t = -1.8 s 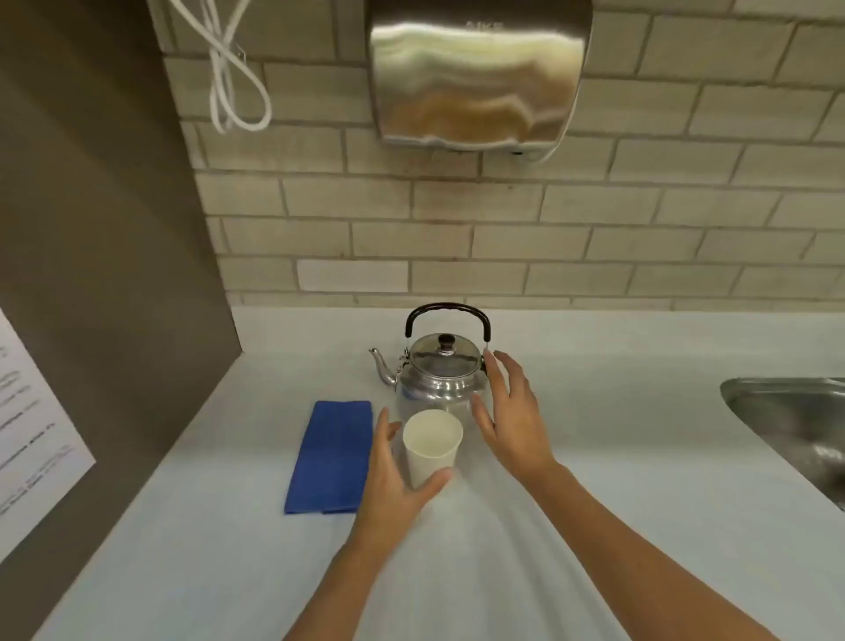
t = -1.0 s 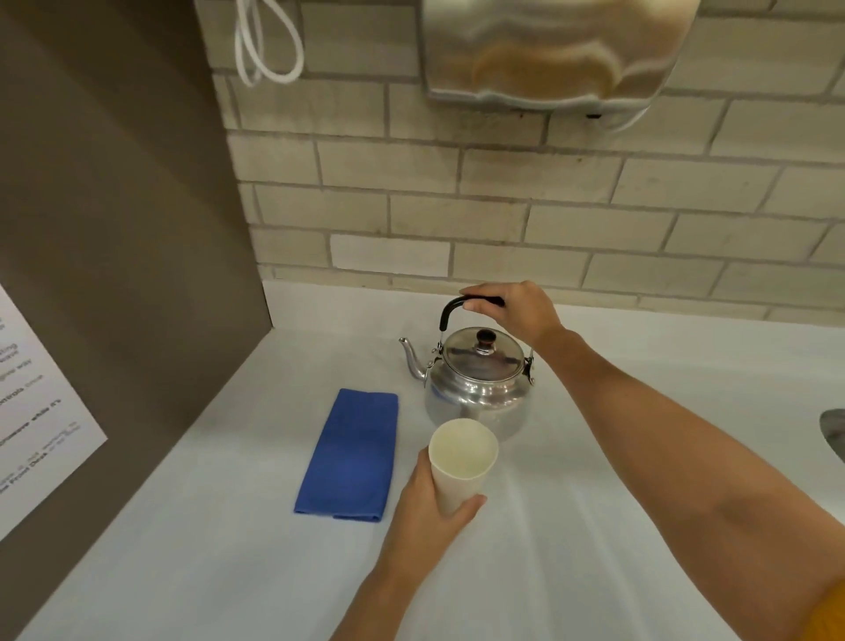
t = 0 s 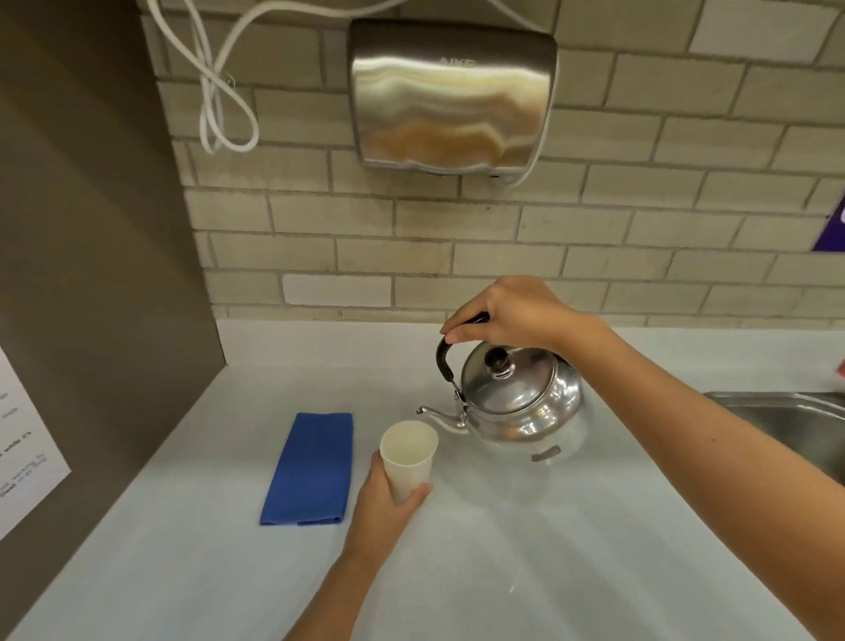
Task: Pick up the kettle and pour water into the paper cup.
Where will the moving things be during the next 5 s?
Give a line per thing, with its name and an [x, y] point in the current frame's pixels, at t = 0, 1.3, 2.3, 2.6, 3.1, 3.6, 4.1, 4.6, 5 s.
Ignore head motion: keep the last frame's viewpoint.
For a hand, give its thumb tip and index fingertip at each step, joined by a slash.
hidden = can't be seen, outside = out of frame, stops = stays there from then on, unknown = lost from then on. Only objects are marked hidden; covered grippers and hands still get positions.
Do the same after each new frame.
right hand: [444, 334]/[438, 328] [431, 359]/[429, 352] [428, 359]/[428, 349] [427, 359]/[427, 350] [426, 357]/[426, 347] [425, 357]/[425, 347] [423, 358]/[421, 348] [421, 362]/[419, 350] [451, 342]/[446, 334]

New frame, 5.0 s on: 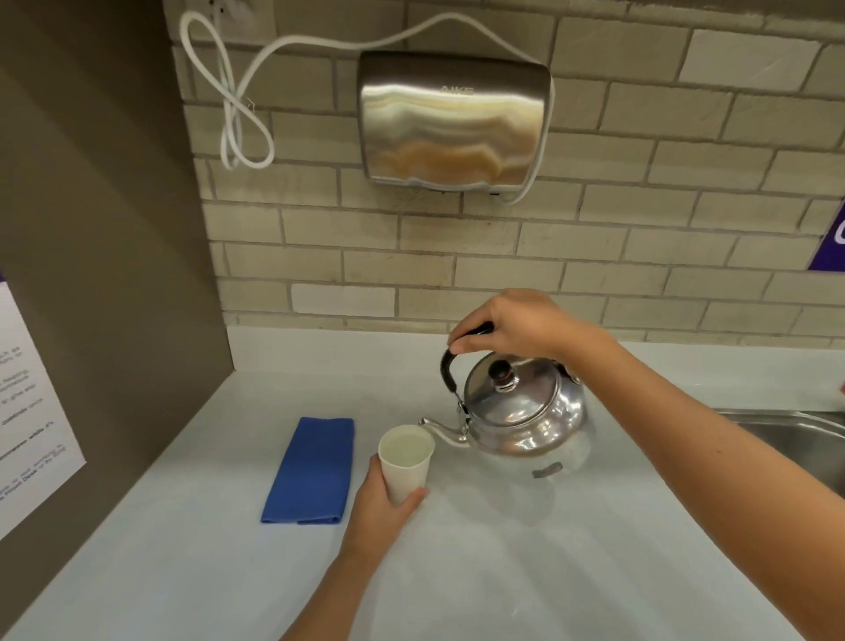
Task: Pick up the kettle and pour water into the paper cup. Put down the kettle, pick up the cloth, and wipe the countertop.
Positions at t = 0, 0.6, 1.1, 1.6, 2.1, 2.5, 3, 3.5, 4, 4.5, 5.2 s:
steel kettle with black handle: [522, 412] [445, 395] [426, 398] stops
folded blue cloth: [312, 470] [312, 470] [312, 470] [312, 470] [322, 469] [252, 528] [372, 624] outside [503, 520] [517, 457] [543, 507]
left hand: [429, 488]/[397, 450] [431, 488]/[398, 447] [430, 489]/[397, 447] [408, 503]/[386, 450] [330, 446]/[331, 425] [269, 506]/[272, 472] [395, 594]/[382, 540] [547, 625]/[515, 560] [529, 504]/[506, 469] [539, 442]/[524, 417] [562, 485]/[545, 454]
right hand: [448, 347]/[445, 341] [422, 321]/[423, 322] [409, 325]/[409, 327] [459, 428]/[455, 403] [478, 512]/[477, 489] [478, 510]/[477, 490] [487, 513]/[484, 494] [564, 530]/[555, 503] [607, 526]/[593, 501] [604, 505]/[587, 484] [607, 502]/[598, 474]

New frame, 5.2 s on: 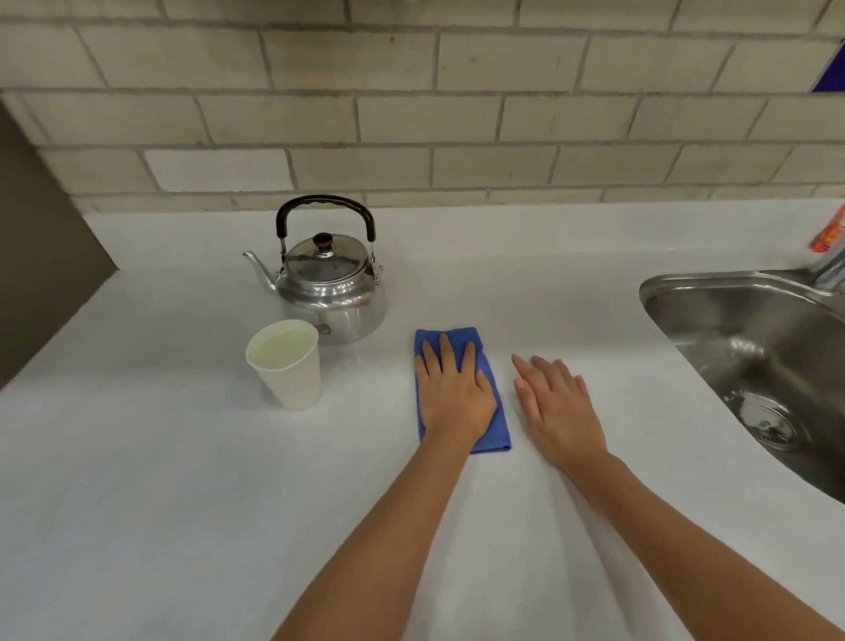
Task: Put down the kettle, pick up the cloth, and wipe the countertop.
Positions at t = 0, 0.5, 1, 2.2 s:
folded blue cloth: [459, 390] [427, 431] [217, 492] [208, 385]
left hand: [478, 368]/[464, 337] [445, 405]/[430, 368] [237, 453]/[208, 419] [236, 363]/[234, 331]
right hand: [522, 382]/[518, 354] [457, 366]/[450, 342] [399, 380]/[392, 358] [384, 350]/[388, 331]

